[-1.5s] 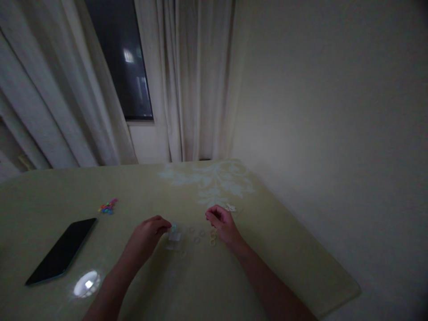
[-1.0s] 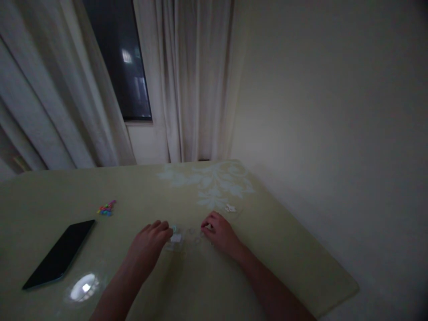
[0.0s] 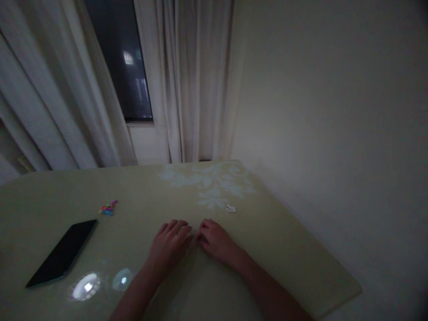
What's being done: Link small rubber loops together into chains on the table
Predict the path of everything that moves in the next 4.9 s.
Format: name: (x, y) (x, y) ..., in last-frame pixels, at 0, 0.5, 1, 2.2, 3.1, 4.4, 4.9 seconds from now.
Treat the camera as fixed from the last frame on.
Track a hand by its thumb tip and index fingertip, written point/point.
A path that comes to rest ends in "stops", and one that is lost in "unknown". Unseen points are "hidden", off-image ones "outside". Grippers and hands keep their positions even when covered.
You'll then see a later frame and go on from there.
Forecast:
pink rubber loop: (206, 226) (207, 222) (212, 215) (200, 228) (183, 220) (188, 221) (199, 234)
left hand: (186, 234)/(190, 230) (188, 235)/(194, 237) (189, 241)/(197, 238) (196, 232)/(201, 228) (179, 221)/(181, 215) (187, 224)/(190, 222) (197, 233)/(199, 234)
right hand: (198, 242)/(197, 242) (207, 225)/(207, 225) (211, 215)/(213, 215) (199, 233)/(201, 233) (224, 243)/(222, 244) (214, 244)/(213, 241) (208, 233)/(209, 232)

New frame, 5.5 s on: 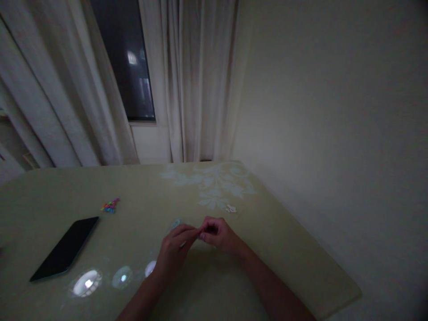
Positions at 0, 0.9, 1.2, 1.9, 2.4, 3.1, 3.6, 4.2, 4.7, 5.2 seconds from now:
yellow rubber loop: (217, 246) (217, 246) (217, 246) (217, 246) (217, 246) (217, 246) (217, 246) (217, 246) (218, 245) (204, 237)
yellow rubber loop: (216, 233) (216, 233) (216, 233) (219, 229) (204, 229) (199, 233) (202, 230) (196, 231) (195, 231) (201, 238)
left hand: (197, 234)/(203, 232) (178, 230)/(188, 227) (181, 234)/(188, 235) (179, 245)/(184, 252) (191, 232)/(196, 228) (198, 234)/(200, 233) (196, 234)/(200, 233) (194, 231)/(196, 230) (194, 230)/(196, 230) (198, 237)/(203, 237)
right hand: (198, 238)/(202, 236) (207, 218)/(207, 221) (220, 224)/(219, 223) (221, 226)/(221, 227) (204, 230)/(207, 233) (198, 234)/(201, 236) (200, 231)/(203, 231) (214, 239)/(215, 237) (221, 245)/(218, 245) (204, 241)/(208, 240)

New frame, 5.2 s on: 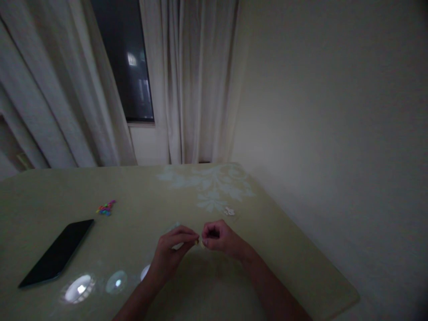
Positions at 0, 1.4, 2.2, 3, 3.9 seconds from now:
clear plastic container with white label: (177, 238) (177, 234) (181, 236) (194, 247) (221, 211)
clear lid with white markings: (229, 212) (231, 212) (228, 212) (196, 245) (220, 206)
left hand: (195, 241)/(200, 240) (166, 237)/(172, 243) (180, 234)/(183, 227) (199, 253)/(201, 231) (188, 234)/(191, 232)
right hand: (202, 245)/(205, 243) (228, 211)/(228, 209) (226, 217)/(229, 206) (198, 260)/(193, 237) (225, 207)/(224, 204)

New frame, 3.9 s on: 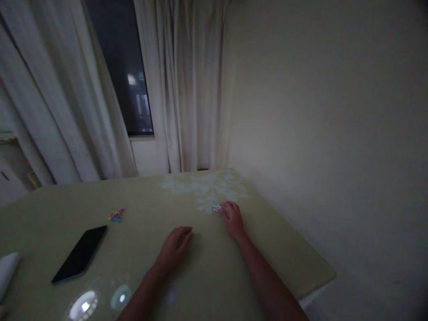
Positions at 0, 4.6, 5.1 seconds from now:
left hand: (190, 233)/(192, 232) (190, 238)/(184, 251) (192, 238)/(184, 251)

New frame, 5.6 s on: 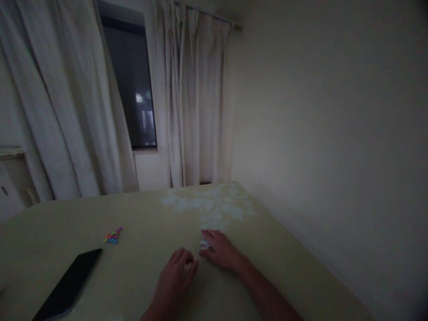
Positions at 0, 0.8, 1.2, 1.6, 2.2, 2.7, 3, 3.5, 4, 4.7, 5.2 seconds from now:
clear plastic container with white label: (207, 245) (192, 268) (192, 271) (190, 271) (188, 262) (180, 254) (184, 252) (190, 259) (190, 262) (205, 237) (205, 236)
clear lid with white markings: (205, 243) (192, 264) (193, 264) (192, 263) (194, 247) (221, 229) stops
bunch of small rubber loops: hidden hidden hidden hidden hidden (181, 247) (183, 246) (186, 253) (190, 260) (195, 265) (195, 265)
left hand: (195, 264)/(193, 266) (191, 278)/(188, 258) (187, 284)/(188, 258) (187, 284)/(188, 258) (184, 276)/(184, 250) (179, 263)/(180, 243) (175, 262)/(182, 242) (172, 266)/(193, 246) (171, 261)/(184, 241) (195, 276)/(193, 244) (209, 284)/(216, 283)
right hand: (201, 254)/(200, 234) (194, 288)/(188, 254) (199, 292)/(189, 254) (198, 291)/(190, 255) (198, 264)/(197, 234) (220, 235)/(222, 223) (192, 263)/(193, 240) (187, 272)/(189, 253) (183, 280)/(186, 254) (209, 227)/(206, 230) (210, 225)/(208, 230)

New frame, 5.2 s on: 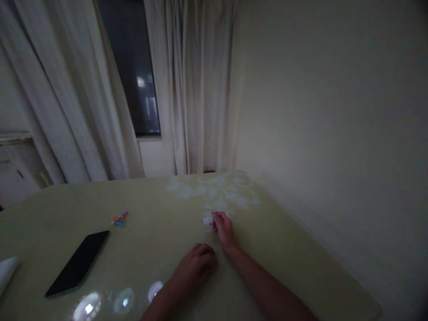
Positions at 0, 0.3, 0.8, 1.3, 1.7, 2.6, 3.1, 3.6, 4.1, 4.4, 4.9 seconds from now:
clear plastic container with white label: (209, 222) (207, 223) (190, 239) (169, 246) (178, 250) (178, 247) (178, 247) (178, 247) (178, 247) (178, 247) hidden
bunch of small rubber loops: (199, 256) (199, 256) (199, 256) (190, 267) (207, 256) (203, 251) (203, 249) (204, 247) (208, 250) (203, 250) (209, 252)
left hand: (212, 266)/(219, 266) (209, 257)/(214, 261) (189, 247)/(184, 222) (167, 252)/(166, 231) (175, 263)/(183, 235) (181, 258)/(187, 263) (190, 255)/(197, 252) (191, 250)/(197, 251) (197, 260)/(200, 248) (193, 251)/(201, 250) (190, 246)/(197, 242)
right hand: (214, 212)/(212, 217) (211, 215)/(212, 214) (196, 228)/(196, 224) (183, 283)/(183, 261) (204, 249)/(200, 242) (205, 242)/(200, 241) (199, 255)/(196, 249) (202, 237)/(197, 237) (205, 262)/(201, 240) (203, 248)/(198, 248) (205, 238)/(200, 235)

